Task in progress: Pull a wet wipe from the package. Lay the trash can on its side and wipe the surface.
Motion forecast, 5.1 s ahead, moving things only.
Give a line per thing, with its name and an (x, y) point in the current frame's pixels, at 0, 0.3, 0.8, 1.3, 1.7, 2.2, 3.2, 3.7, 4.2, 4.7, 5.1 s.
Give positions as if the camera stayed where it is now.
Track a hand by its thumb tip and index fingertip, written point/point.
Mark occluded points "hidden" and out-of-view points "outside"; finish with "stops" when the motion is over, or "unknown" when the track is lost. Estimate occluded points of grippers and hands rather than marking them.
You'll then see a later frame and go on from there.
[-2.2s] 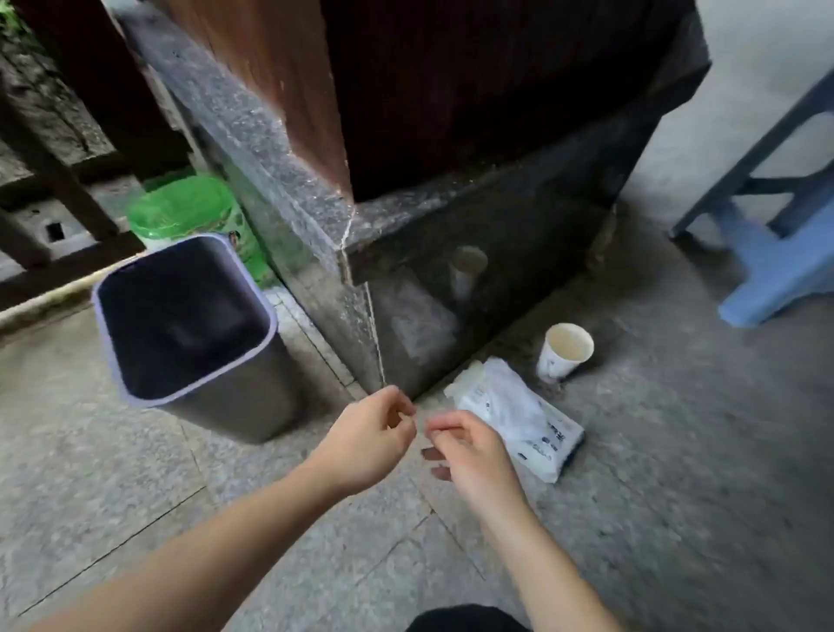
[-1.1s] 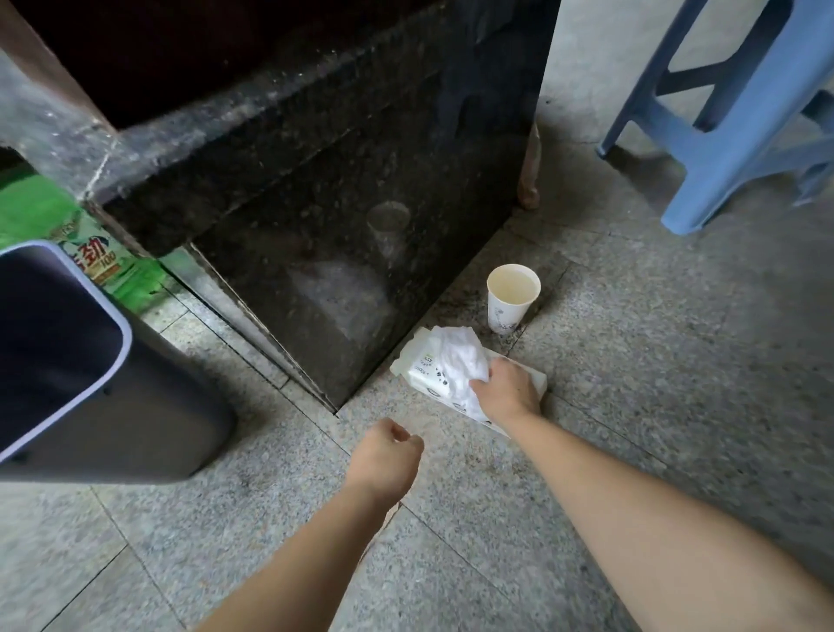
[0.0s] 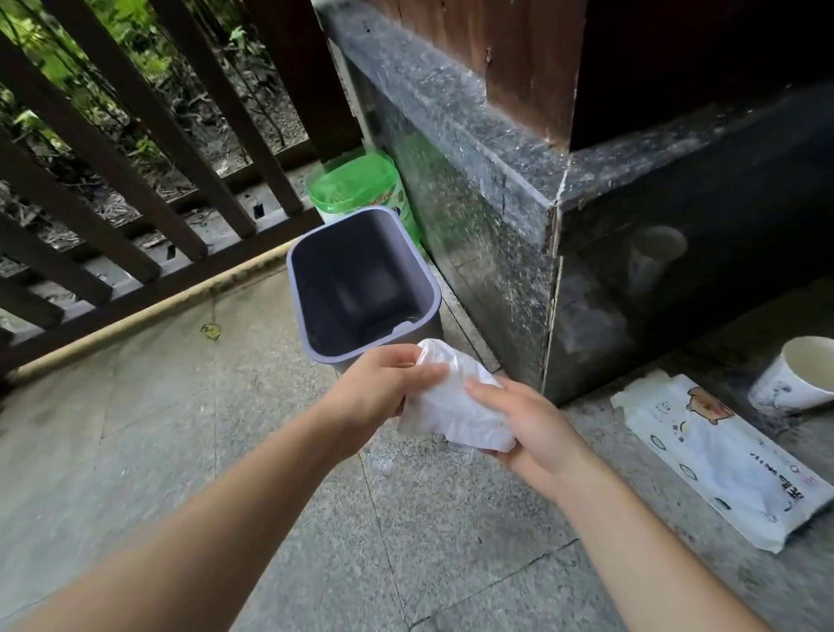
white wet wipe: (452, 397) (451, 420) (452, 457) (459, 467) (482, 419) (469, 426) (528, 460) (538, 493) (531, 446) (551, 458) (526, 469)
gray-purple plastic trash can: (367, 293) (367, 293) (367, 293) (367, 293) (367, 293) (367, 293) (363, 309) (434, 504) (436, 539) (428, 515) (399, 507)
left hand: (445, 369)/(444, 381) (441, 435)/(469, 378) (411, 473)/(462, 407) (414, 429)/(449, 387) (437, 404)/(457, 410) (446, 369)/(450, 371) (435, 305)/(413, 338) (335, 470)/(359, 492) (336, 439)/(356, 483) (316, 505)/(350, 516) (313, 528)/(344, 530)
right hand: (462, 379)/(446, 377) (465, 410)/(436, 385) (473, 455)/(440, 404) (464, 431)/(424, 417) (482, 444)/(453, 405) (506, 400)/(458, 376) (538, 421)/(503, 402) (568, 452)/(528, 407) (543, 401)/(500, 377) (555, 419)/(523, 404) (520, 442)/(514, 447)

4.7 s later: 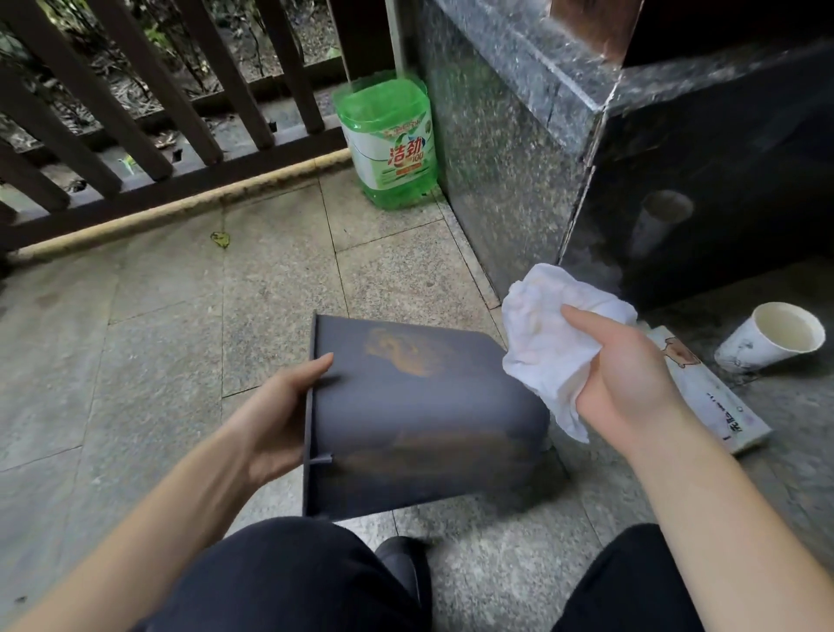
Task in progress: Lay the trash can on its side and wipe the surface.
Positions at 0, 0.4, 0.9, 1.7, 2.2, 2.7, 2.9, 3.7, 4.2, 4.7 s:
white wet wipe: (554, 336) (527, 354) (505, 305) (384, 385) (466, 375) (361, 361) (401, 345) (356, 403) (354, 423) (457, 321)
gray-purple plastic trash can: (420, 414) (392, 403) (370, 403) (384, 377) (375, 389) (384, 377) (384, 377) (388, 383) (384, 390) (389, 394)
left hand: (338, 367)/(365, 382) (333, 386)/(355, 400) (326, 402)/(348, 413) (296, 343)/(350, 366) (290, 354)/(345, 369) (315, 338)/(358, 355) (321, 333)/(359, 358) (302, 353)/(343, 376) (294, 362)/(335, 379) (312, 365)/(351, 379)
right hand: (561, 310)/(533, 301) (522, 338)/(515, 344) (497, 290)/(493, 314) (324, 401)/(344, 399) (426, 384)/(441, 397) (303, 373)/(323, 364) (360, 359)/(368, 348) (324, 433)/(327, 415) (314, 470)/(317, 463) (423, 316)/(431, 338)

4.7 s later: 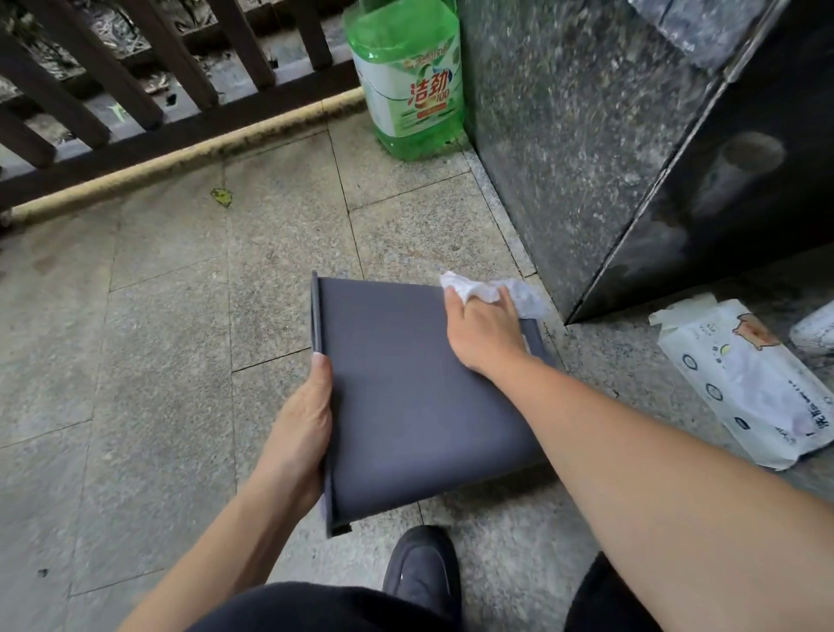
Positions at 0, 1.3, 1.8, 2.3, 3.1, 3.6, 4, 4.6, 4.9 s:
white wet wipe: (495, 295) (396, 397) (550, 374) (574, 375) (604, 329) (603, 352) (548, 327) (539, 328) (545, 345)
gray-purple plastic trash can: (424, 394) (445, 376) (434, 392) (452, 374) (445, 335) (424, 359) (405, 361) (419, 356) (437, 357)
left hand: (328, 353)/(374, 367) (329, 322)/(367, 361) (341, 320)/(384, 337) (392, 212)/(391, 257) (340, 261)/(383, 275) (302, 240)/(347, 276) (285, 253)/(320, 283) (330, 277)/(312, 237) (381, 315)/(370, 244)
right hand: (457, 289)/(462, 313) (327, 427)/(343, 440) (496, 373)/(500, 392) (541, 353)/(510, 382) (628, 300)/(612, 247) (614, 335)/(593, 295) (521, 339)/(535, 307) (505, 335)/(514, 333) (476, 333)/(482, 319)

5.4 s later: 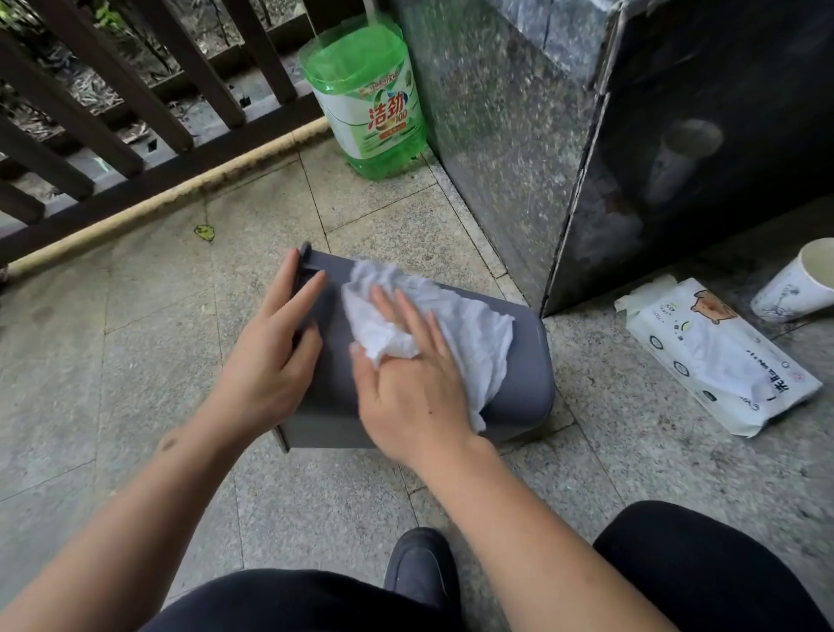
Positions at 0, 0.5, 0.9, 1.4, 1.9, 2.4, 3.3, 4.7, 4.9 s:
white wet wipe: (437, 332) (498, 340) (550, 344) (470, 334) (526, 388) (444, 302) (510, 364) (482, 397) (487, 384)
gray-purple plastic trash can: (410, 358) (407, 356) (428, 358) (439, 355) (441, 354) (421, 375) (382, 391) (386, 336) (378, 336)
left hand: (306, 324)/(319, 269) (326, 317)/(358, 270) (354, 322)/(382, 280) (369, 316)/(388, 287) (340, 323)/(377, 279) (313, 325)/(347, 278) (306, 315)/(290, 326) (349, 347)/(380, 300) (337, 341)/(376, 320)
right hand: (359, 342)/(368, 318) (410, 325)/(430, 291) (516, 325)/(521, 314) (404, 340)/(411, 280) (458, 391)/(504, 360) (384, 301)/(379, 265) (484, 357)/(486, 382) (462, 391)/(445, 427) (475, 378)/(455, 402)

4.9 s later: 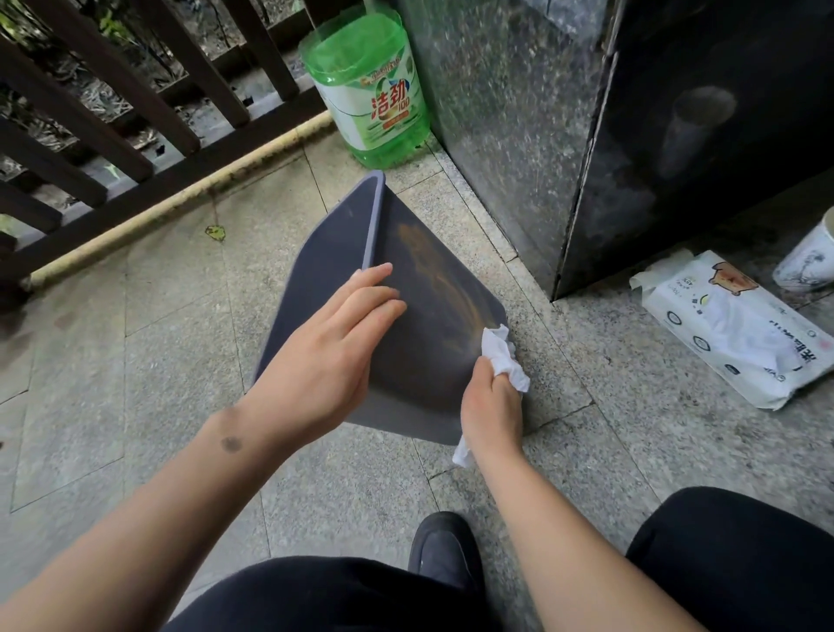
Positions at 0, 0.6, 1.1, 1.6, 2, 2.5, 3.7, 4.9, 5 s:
white wet wipe: (502, 365) (423, 304) (469, 333) (473, 327) (401, 323) (442, 315) (383, 299) (453, 316) (450, 316)
gray-purple plastic trash can: (391, 319) (401, 321) (395, 318) (381, 333) (387, 350) (383, 338) (395, 340) (379, 348) (377, 350)
left hand: (351, 324)/(388, 302) (340, 299)/(360, 287) (335, 330)/(371, 290) (311, 387)/(335, 315) (315, 333)/(325, 272) (317, 313)/(329, 256) (323, 296)/(331, 254) (326, 308)/(340, 268) (323, 307)/(337, 266)
right hand: (489, 359)/(470, 384) (375, 298)/(361, 280) (428, 321)/(417, 336) (457, 331)/(451, 343) (350, 346)/(352, 289) (400, 320)/(415, 312) (346, 307)/(341, 262) (449, 273)/(437, 268) (445, 274)/(432, 262)

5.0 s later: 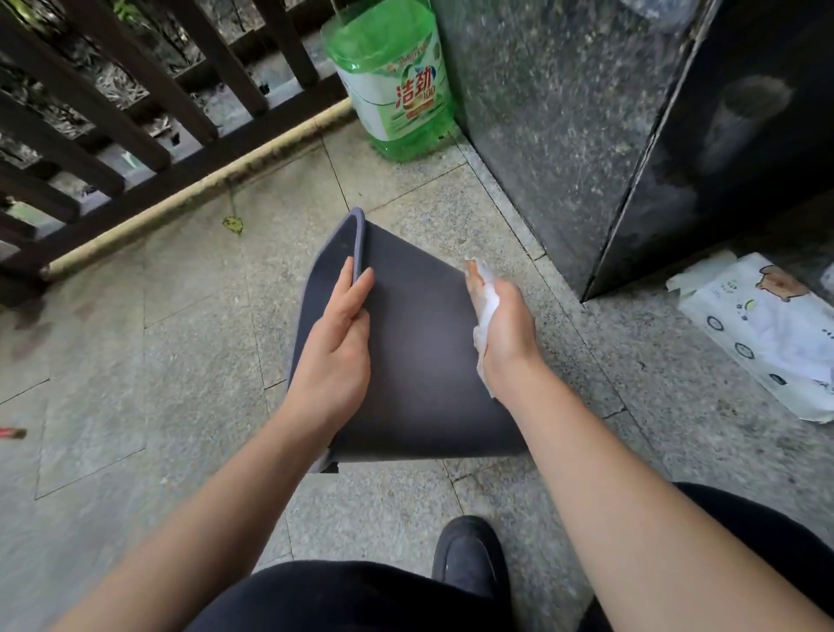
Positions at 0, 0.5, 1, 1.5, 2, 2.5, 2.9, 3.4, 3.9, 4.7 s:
white wet wipe: (485, 319) (497, 312) (551, 297) (538, 315) (563, 308) (577, 307) (530, 288) (492, 290) (483, 293) (476, 270)
gray-purple plastic trash can: (410, 354) (404, 368) (442, 361) (461, 397) (444, 360) (467, 314) (447, 325) (428, 324) (425, 318) (438, 319)
left hand: (358, 310)/(371, 267) (348, 326)/(342, 267) (324, 347)/(369, 278) (481, 268)/(434, 321) (375, 281)/(373, 317) (372, 285)/(366, 314) (349, 289)/(352, 326) (322, 288)/(325, 323) (359, 293)/(334, 229) (388, 285)/(370, 228)
right hand: (483, 276)/(466, 262) (528, 286)/(481, 258) (595, 268)/(542, 245) (577, 278)/(515, 254) (600, 271)/(540, 239) (619, 270)/(570, 241) (585, 263)/(533, 236) (520, 259)/(480, 273) (443, 313)/(468, 284) (466, 278)/(462, 240)

